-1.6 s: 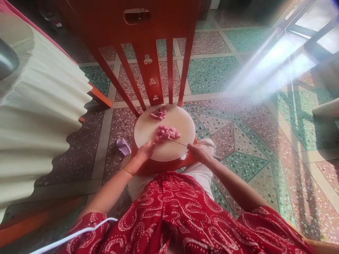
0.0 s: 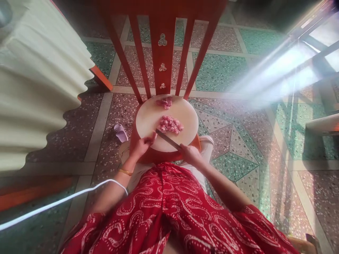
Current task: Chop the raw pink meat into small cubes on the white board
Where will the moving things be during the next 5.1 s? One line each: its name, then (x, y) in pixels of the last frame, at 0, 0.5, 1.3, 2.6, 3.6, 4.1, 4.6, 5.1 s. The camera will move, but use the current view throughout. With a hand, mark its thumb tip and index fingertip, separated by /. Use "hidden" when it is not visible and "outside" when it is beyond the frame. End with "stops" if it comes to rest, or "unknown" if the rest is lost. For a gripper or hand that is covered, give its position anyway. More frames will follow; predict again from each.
kitchen cleaver: (168, 140) (170, 133) (165, 142) (148, 134) (159, 138) (153, 137) (170, 131) (171, 132)
left hand: (152, 140)/(152, 141) (157, 137)/(159, 132) (159, 141)/(161, 139) (159, 141)/(160, 139) (158, 143)/(160, 140) (158, 142)/(160, 141) (154, 141)/(156, 139) (159, 139)/(159, 137)
right hand: (180, 148)/(181, 150) (182, 142)/(182, 144) (179, 152)/(176, 151) (165, 144)/(162, 140) (173, 145)/(171, 142) (166, 146)/(164, 142) (183, 142)/(179, 137) (181, 143)/(179, 136)

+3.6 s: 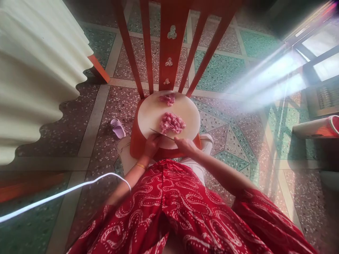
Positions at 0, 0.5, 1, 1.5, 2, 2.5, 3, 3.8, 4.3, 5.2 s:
kitchen cleaver: (162, 135) (156, 133) (173, 128) (174, 129) (168, 131) (172, 130) (153, 122) (152, 123) (164, 133) (160, 134)
right hand: (176, 143)/(174, 139) (170, 143)/(167, 139) (186, 139)/(182, 135) (185, 140)/(182, 134) (180, 143)/(177, 140) (183, 143)/(180, 139) (168, 135)/(165, 133) (168, 137)/(165, 135) (177, 144)/(174, 142) (172, 145)/(170, 142)

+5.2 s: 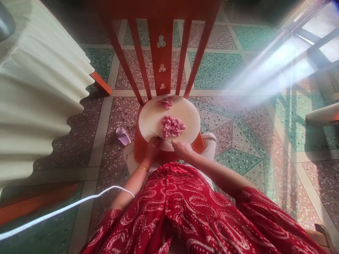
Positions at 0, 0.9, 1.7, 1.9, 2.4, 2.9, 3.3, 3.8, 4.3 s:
kitchen cleaver: (160, 137) (151, 135) (149, 137) (166, 136) (149, 137) (157, 141) (163, 139) (148, 138) (160, 141)
left hand: (160, 142)/(163, 139) (160, 143)/(162, 141) (159, 144)/(161, 143) (157, 145)/(160, 142) (158, 145)/(159, 143) stops
right hand: (173, 146)/(171, 144) (165, 143)/(163, 141) (164, 144)/(162, 141) (177, 147)/(176, 145) (163, 145)/(162, 143) (169, 148)/(167, 145) (175, 148)/(172, 145) (161, 145)/(160, 144) (172, 150)/(172, 149)

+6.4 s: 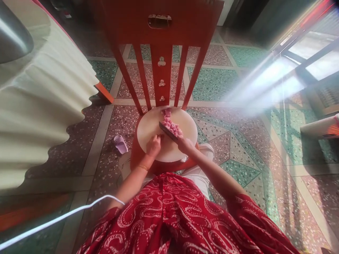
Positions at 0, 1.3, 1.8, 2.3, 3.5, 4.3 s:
kitchen cleaver: (168, 133) (166, 137) (161, 134) (157, 130) (169, 137) (168, 135)
right hand: (178, 143)/(174, 136) (180, 148)/(177, 144) (174, 145)/(171, 140) (170, 141)/(166, 136) (179, 147)/(175, 143) (178, 146)/(175, 144)

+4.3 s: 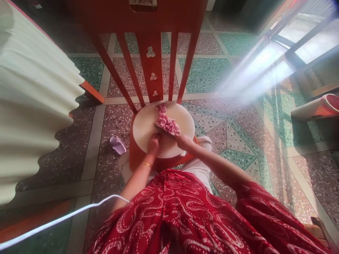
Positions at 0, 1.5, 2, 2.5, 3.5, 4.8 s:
kitchen cleaver: (165, 131) (150, 131) (157, 134) (165, 133) (158, 138) (154, 135)
right hand: (177, 141)/(173, 139) (164, 138)/(162, 137) (172, 144)/(168, 142) (178, 143)/(175, 141) (175, 148)/(171, 145) (168, 143)/(164, 140)

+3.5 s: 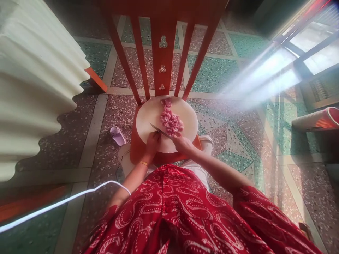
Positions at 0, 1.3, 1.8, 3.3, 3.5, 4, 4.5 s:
kitchen cleaver: (162, 131) (157, 128) (153, 125) (158, 130) (147, 124) (164, 133) (163, 131)
right hand: (178, 143)/(173, 140) (171, 138)/(166, 134) (166, 136)/(164, 134) (171, 140)/(169, 140) (161, 134)/(159, 134) (177, 144)/(173, 141) (174, 141)/(171, 139)

